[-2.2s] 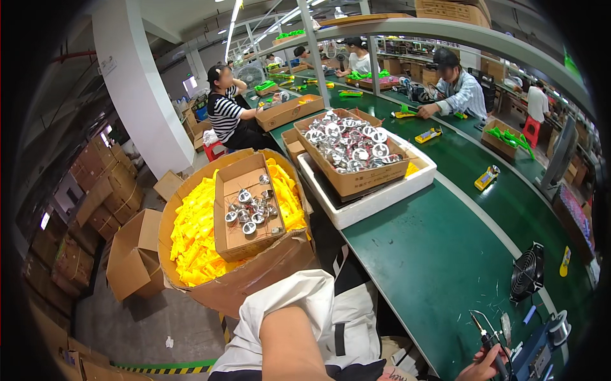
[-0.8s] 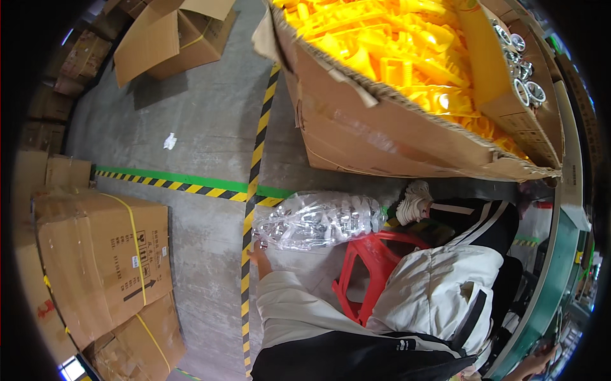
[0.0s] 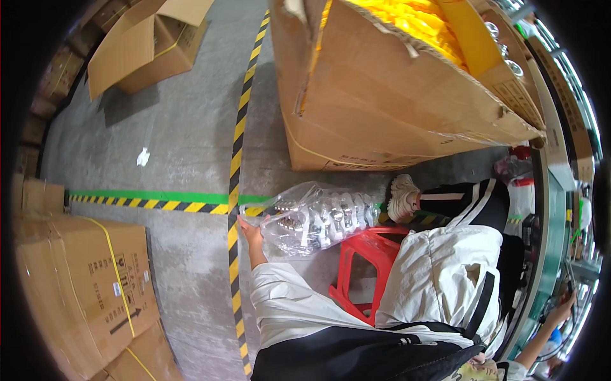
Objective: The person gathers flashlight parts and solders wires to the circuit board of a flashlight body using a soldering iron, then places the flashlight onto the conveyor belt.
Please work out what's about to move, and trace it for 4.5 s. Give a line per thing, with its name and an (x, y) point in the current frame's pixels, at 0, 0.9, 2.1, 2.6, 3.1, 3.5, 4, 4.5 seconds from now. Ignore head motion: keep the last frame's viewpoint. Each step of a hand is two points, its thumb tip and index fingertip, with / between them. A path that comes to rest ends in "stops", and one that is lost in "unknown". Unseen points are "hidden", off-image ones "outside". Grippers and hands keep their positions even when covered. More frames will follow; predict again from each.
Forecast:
soldering iron: (571, 286) (558, 280) hidden (588, 224) (592, 225) (585, 218) (588, 233) (588, 233)
clear plastic bag of reflectors: (315, 219) (317, 202) hidden hidden hidden hidden (223, 131) (223, 131)
left hand: (256, 217)/(239, 217) (270, 179)/(271, 173) unknown
right hand: (573, 292)/(570, 288) (549, 296)/(548, 291) (546, 275)/(542, 273) (516, 265)/(513, 261) (518, 262)/(513, 262) (513, 279)/(509, 281) (514, 274)/(501, 281) (440, 232)/(439, 241)

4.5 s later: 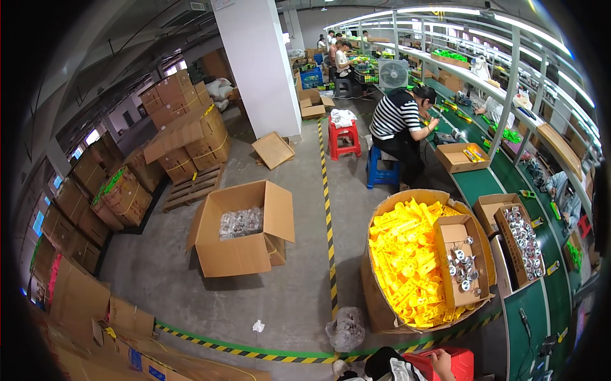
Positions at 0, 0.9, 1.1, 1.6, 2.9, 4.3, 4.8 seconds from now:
left hand: (305, 331)/(305, 327) (353, 183)/(364, 194) (341, 132)/(349, 145) (352, 85)/(354, 85) (337, 183)/(336, 185) (360, 312)/(360, 313) (357, 302)/(353, 305)
right hand: (433, 354)/(435, 356) (382, 330)/(386, 338) (368, 300)/(372, 309) (326, 132)/(330, 121) (310, 254)/(309, 255) (346, 338)/(348, 342) (339, 323)/(340, 329)

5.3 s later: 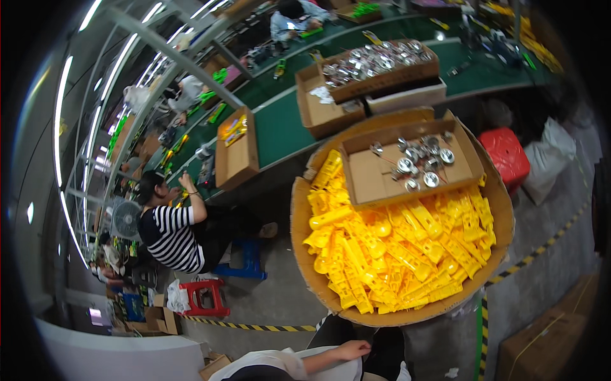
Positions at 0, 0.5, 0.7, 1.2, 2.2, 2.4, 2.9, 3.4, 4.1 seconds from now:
pair of yellow flashlight bodies: (234, 135) (234, 135) (234, 135) (234, 135) (232, 135) (232, 136) (237, 140) (225, 133) (183, 158)
yellow flashlight body with reflector: (235, 126) (235, 126) (235, 126) (235, 126) (242, 131) (246, 133) (256, 135) (249, 128) (215, 143)
left hand: (370, 349)/(370, 346) (292, 300)/(294, 298) (265, 271)/(268, 269) (236, 172)/(246, 170) (252, 134)/(256, 138) (251, 134)/(256, 138) (253, 141)/(260, 142) (242, 138)/(251, 137) (207, 169)/(217, 162)
right hand: outside (422, 341)/(427, 341) (396, 320)/(403, 321) (311, 210)/(318, 211) (250, 127)/(249, 125) (252, 131)/(253, 127) (255, 132)/(261, 134) (251, 125)/(253, 127) (220, 147)/(224, 144)

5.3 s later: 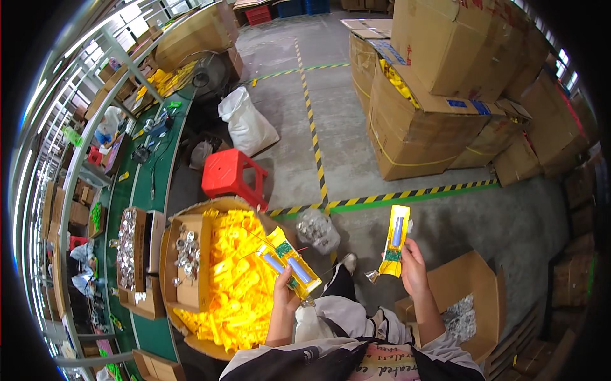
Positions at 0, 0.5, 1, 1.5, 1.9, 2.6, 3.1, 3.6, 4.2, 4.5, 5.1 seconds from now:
pair of yellow flashlight bodies: (288, 263) (296, 178) (285, 197) (271, 178) (238, 163) (253, 160) (316, 191) (406, 245) (320, 244) (252, 195) (174, 179)
yellow flashlight body with reflector: (395, 240) (370, 131) (316, 97) (278, 89) (234, 90) (194, 121) (209, 158) (245, 219) (225, 189) (221, 154) (177, 154)
left hand: (286, 266)/(294, 257) (296, 176)/(301, 173) (285, 189)/(285, 187) (270, 170)/(268, 170) (234, 157)/(235, 158) (250, 154)/(250, 161) (317, 185)/(310, 193) (409, 241)/(398, 252) (321, 235)/(313, 243) (251, 186)/(248, 192) (172, 173)/(173, 176)
right hand: (405, 246)/(399, 239) (380, 134)/(374, 130) (325, 94)/(318, 97) (286, 83)/(279, 88) (240, 84)/(236, 90) (196, 111)/(194, 121) (209, 143)/(207, 158) (249, 200)/(242, 217) (227, 174)/(222, 187) (221, 144)/(219, 153) (176, 148)/(176, 155)

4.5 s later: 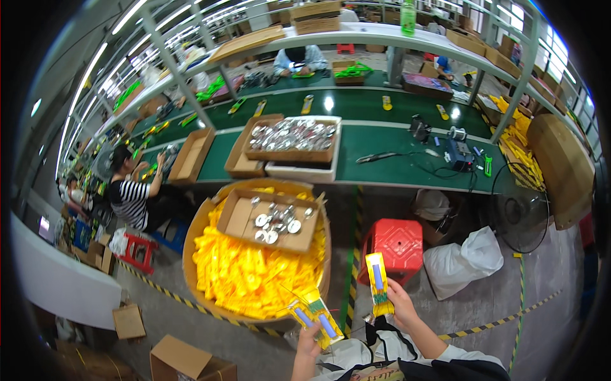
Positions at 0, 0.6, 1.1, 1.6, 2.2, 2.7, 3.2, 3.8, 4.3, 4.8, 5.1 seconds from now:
pair of yellow flashlight bodies: (315, 317) (372, 204) (363, 149) (364, 149) (342, 148) (289, 251) (289, 254) (290, 258) (288, 226) stops
yellow flashlight body with reflector: (379, 284) (408, 200) (379, 144) (377, 145) (350, 128) (298, 232) (290, 231) (289, 214) stops
yellow flashlight body: (387, 103) (387, 103) (387, 103) (387, 103) (387, 103) (387, 103) (387, 103) (387, 103) (380, 104) (372, 102) (374, 103)
left hand: (320, 322)/(321, 312) (377, 200)/(376, 199) (365, 142)/(365, 144) (367, 143)/(365, 145) (346, 142)/(338, 145) (292, 243)/(288, 246) (296, 246)/(290, 253) (290, 251)/(280, 262) (307, 204)/(293, 213) (343, 225)/(333, 226) (346, 230)/(339, 229)
right hand: (389, 288)/(383, 279) (415, 199)/(409, 197) (382, 141)/(378, 143) (379, 145)/(376, 146) (357, 125)/(352, 128) (305, 227)/(301, 228) (304, 228)/(298, 225) (339, 134)/(337, 132) (378, 112)/(386, 111) (377, 111)/(381, 111) (375, 107)/(379, 110)

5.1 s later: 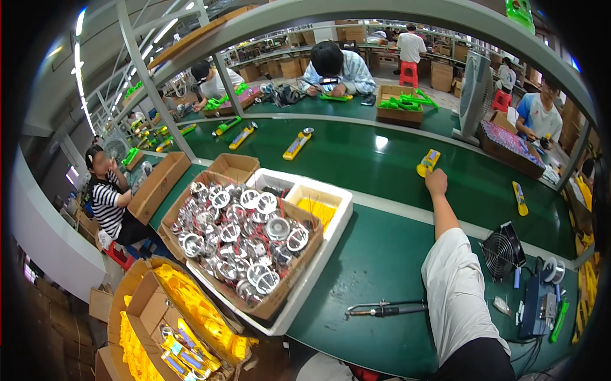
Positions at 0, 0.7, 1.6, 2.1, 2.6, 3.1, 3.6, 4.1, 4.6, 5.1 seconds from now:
soldering iron: (385, 309) (385, 309) (412, 267) (474, 262) (445, 264) (477, 271) (504, 262) (489, 280) (478, 279) (480, 278)
yellow flashlight body: (429, 163) (430, 234) (350, 319) (415, 295) stops
silver reflector with red wires: hidden hidden hidden hidden hidden hidden hidden hidden (285, 228) (231, 196)
left hand: outside/(276, 380) (406, 314)/(394, 292) (350, 345)/(337, 328) (403, 310)/(402, 293) (457, 278)/(455, 276) (489, 287)/(484, 285) (326, 322)/(326, 312) (294, 231)/(284, 218) (283, 234)/(285, 223) (229, 205)/(231, 191)
right hand: (428, 170)/(434, 175) (450, 252)/(449, 257) (413, 282)/(418, 279) (471, 281)/(477, 278) (455, 302)/(456, 294) (496, 284)/(476, 281) (524, 268)/(505, 260) (499, 278)/(493, 274) (489, 278)/(484, 273) (490, 276)/(484, 272)

